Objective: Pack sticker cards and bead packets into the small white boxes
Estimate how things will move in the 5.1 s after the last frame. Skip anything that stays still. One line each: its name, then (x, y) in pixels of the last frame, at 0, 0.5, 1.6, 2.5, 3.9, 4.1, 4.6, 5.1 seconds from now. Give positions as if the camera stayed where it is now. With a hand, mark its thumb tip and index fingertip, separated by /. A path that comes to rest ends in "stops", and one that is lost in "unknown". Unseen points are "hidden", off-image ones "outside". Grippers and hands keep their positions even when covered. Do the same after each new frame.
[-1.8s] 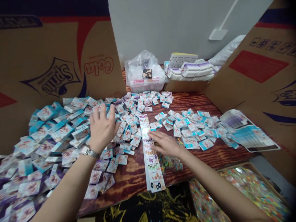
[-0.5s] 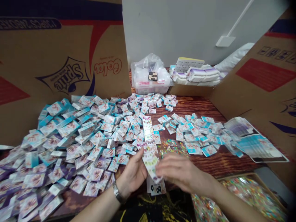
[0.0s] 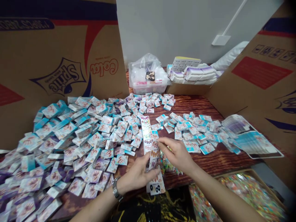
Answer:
nail sticker strip: (153, 155) (151, 154) (189, 155) (188, 171) (168, 153) (160, 154) hidden hidden
small white and blue box: (155, 135) (155, 135) (162, 133) hidden (154, 158) (151, 159) (154, 159) (155, 155)
left hand: (160, 171)/(161, 159) (153, 166)/(156, 153) (169, 143)/(165, 143) (175, 137)/(174, 132) (151, 151)/(155, 151) (148, 151)/(153, 151) (151, 151)/(156, 151) (153, 162)/(155, 147)
right hand: (158, 142)/(154, 143) (156, 166)/(149, 161) (194, 157)/(190, 156) (188, 170)/(191, 172) (174, 153)/(167, 151) (170, 162)/(159, 160) (165, 154)/(161, 153) (159, 157)/(156, 155)

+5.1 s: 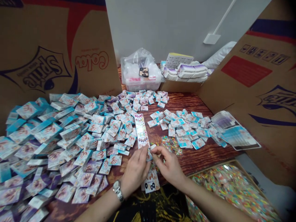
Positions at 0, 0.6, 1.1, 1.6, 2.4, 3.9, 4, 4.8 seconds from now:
nail sticker strip: (143, 143) (143, 143) (143, 143) (143, 143) (143, 143) (145, 154) (145, 153) (144, 161)
left hand: (148, 161)/(150, 145) (148, 162)/(153, 150) (148, 160)/(149, 144) (147, 159)/(148, 143) (145, 159)/(147, 143) (140, 151)/(141, 148) (139, 151)/(140, 149) (142, 144)/(152, 151)
right hand: (154, 156)/(151, 154) (154, 154)/(154, 145) (153, 151)/(152, 150) (155, 158)/(150, 150) (152, 160)/(149, 151) (143, 148)/(139, 140) (143, 146)/(139, 143) (158, 170)/(146, 168)

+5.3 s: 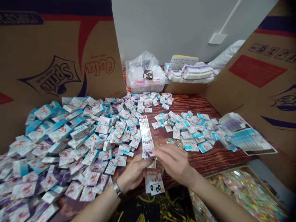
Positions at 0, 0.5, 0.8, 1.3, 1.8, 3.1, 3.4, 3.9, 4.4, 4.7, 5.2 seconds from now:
nail sticker strip: (150, 158) (154, 157) (169, 145) (184, 169) (186, 173) (186, 171) (189, 171) (185, 173) (173, 154) (163, 152) (161, 156)
small white and blue box: (157, 125) (157, 125) (157, 125) (161, 124) hidden (163, 148) (164, 150) (164, 152) (159, 156) (156, 157) (153, 161)
left hand: (154, 161)/(156, 158) (152, 155)/(155, 155) (164, 142)/(165, 143) (162, 127)/(161, 125) (160, 130)/(165, 123) (159, 154)/(163, 141) (160, 157)/(164, 143) (159, 159)/(162, 144) (156, 162)/(160, 149) (153, 163)/(155, 150) (152, 168)/(157, 154)
right hand: (158, 156)/(151, 151) (156, 159)/(153, 152) (174, 147)/(171, 148) (185, 169)/(184, 171) (187, 173)/(187, 174) (189, 177)/(178, 161) (191, 178)/(181, 160) (185, 172)/(184, 170) (178, 159)/(172, 153) (170, 156)/(163, 151) (167, 164)/(160, 161)

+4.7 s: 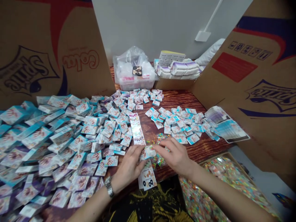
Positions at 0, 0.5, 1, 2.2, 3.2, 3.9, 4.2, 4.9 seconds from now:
left hand: (145, 159)/(146, 147) (143, 165)/(147, 151) (145, 164)/(147, 150) (142, 157)/(146, 143) (143, 158)/(144, 143) (143, 156)/(144, 141) (143, 154)/(143, 138) (133, 148)/(134, 138)
right hand: (160, 150)/(154, 147) (158, 158)/(151, 157) (158, 155)/(150, 152) (152, 154)/(149, 151) (149, 149)/(147, 148) (151, 153)/(147, 145) (150, 156)/(145, 147) (141, 150)/(136, 140)

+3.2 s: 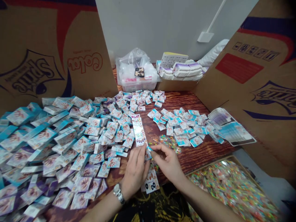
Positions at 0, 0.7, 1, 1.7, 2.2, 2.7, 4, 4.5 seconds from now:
nail sticker strip: (141, 142) (141, 142) (141, 142) (141, 142) (141, 153) (138, 167) (164, 142) (194, 138)
left hand: (146, 160)/(147, 145) (146, 158)/(147, 144) (145, 156)/(145, 140) (135, 150)/(136, 140) (144, 167)/(147, 161) (140, 146)/(144, 148) (156, 130)/(157, 132) (161, 119)/(162, 114)
right hand: (152, 152)/(150, 150) (154, 155)/(149, 148) (153, 158)/(148, 149) (143, 152)/(139, 142) (142, 145)/(140, 144) (157, 182)/(150, 186) (163, 146)/(162, 148) (189, 142)/(186, 141)

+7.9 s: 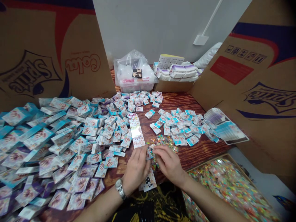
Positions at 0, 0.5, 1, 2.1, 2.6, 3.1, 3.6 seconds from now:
small white and blue box: (149, 154) (151, 151) (153, 151) (153, 148) (152, 150) (152, 151) (137, 145)
left hand: (148, 160)/(150, 145) (150, 157)/(151, 143) (151, 157)/(153, 144) (150, 156)/(153, 142) (150, 158)/(156, 147) (150, 158)/(152, 142) (137, 147)/(137, 132)
right hand: (159, 155)/(152, 152) (159, 150)/(155, 148) (158, 148)/(156, 147) (160, 154)/(155, 149) (157, 151)/(155, 146) (157, 149)/(153, 148) (151, 151)/(146, 142)

